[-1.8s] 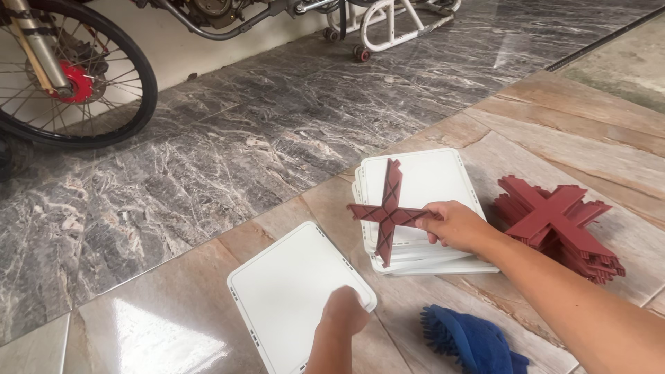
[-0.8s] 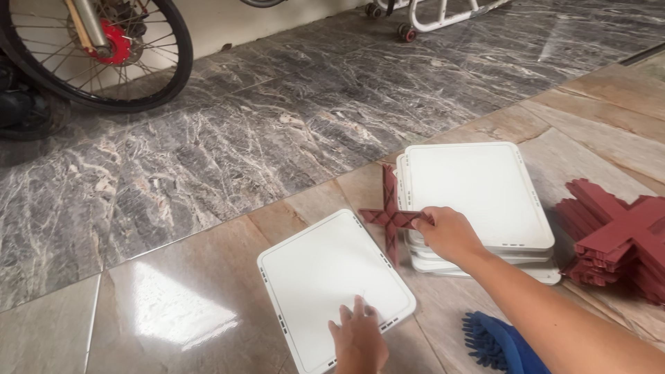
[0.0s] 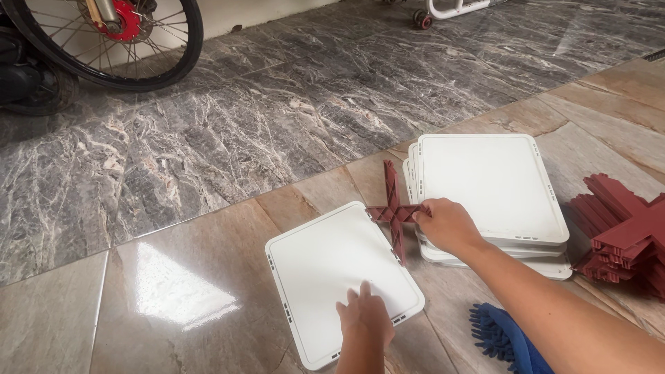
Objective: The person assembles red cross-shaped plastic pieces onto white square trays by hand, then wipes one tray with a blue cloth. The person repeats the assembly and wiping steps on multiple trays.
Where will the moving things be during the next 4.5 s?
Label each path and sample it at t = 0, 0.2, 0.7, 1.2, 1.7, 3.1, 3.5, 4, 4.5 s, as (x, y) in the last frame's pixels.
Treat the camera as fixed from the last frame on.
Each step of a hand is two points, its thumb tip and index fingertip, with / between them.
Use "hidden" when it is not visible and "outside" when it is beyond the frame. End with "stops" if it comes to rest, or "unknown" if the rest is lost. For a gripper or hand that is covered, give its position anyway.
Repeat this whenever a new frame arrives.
red cross-shaped plastic piece: (395, 214) (391, 213) (382, 215) (377, 219) (380, 221) (381, 218) (383, 219) (393, 217) (393, 217)
left hand: (382, 326)/(375, 316) (382, 323)/(378, 315) (381, 323)/(376, 311) (380, 320)/(374, 309) (381, 316)/(374, 305) (372, 324)/(369, 314) (373, 319)/(372, 312) (394, 302)/(394, 295) (483, 279)/(475, 269)
right hand: (416, 215)/(422, 219) (414, 214)/(419, 219) (402, 218)/(408, 223) (396, 228)/(405, 234) (397, 230)/(405, 234) (394, 224)/(401, 234) (412, 249)/(411, 219) (494, 233)/(489, 214) (577, 239)/(568, 220)

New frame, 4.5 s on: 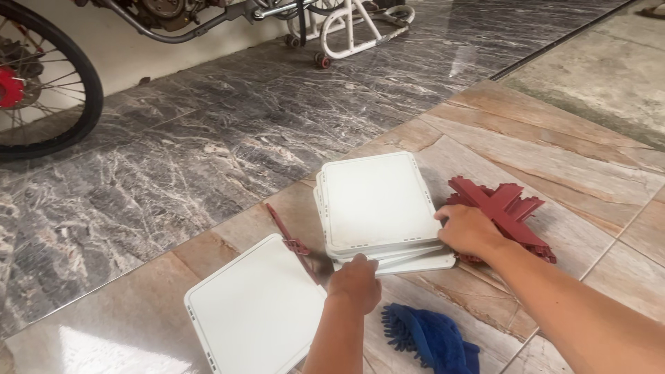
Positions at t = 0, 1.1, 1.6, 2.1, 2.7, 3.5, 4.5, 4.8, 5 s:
red cross-shaped plastic piece: (494, 207) (479, 206) (487, 200) (447, 176) (394, 202) (338, 238) (347, 274) (350, 260) (347, 251)
left hand: (377, 281)/(372, 273) (417, 269)/(413, 256) (429, 281)/(430, 272) (410, 243)/(396, 228) (387, 234)/(385, 222) (327, 275)/(327, 264) (332, 312)/(334, 302) (335, 300)/(338, 288) (340, 287)/(340, 276)
right hand: (443, 232)/(438, 217) (501, 248)/(510, 236) (512, 237)/(527, 225) (472, 220)/(482, 202) (438, 243)/(438, 217) (384, 262)/(380, 251) (386, 309)/(373, 281) (419, 325)/(396, 292) (428, 337)/(407, 310)

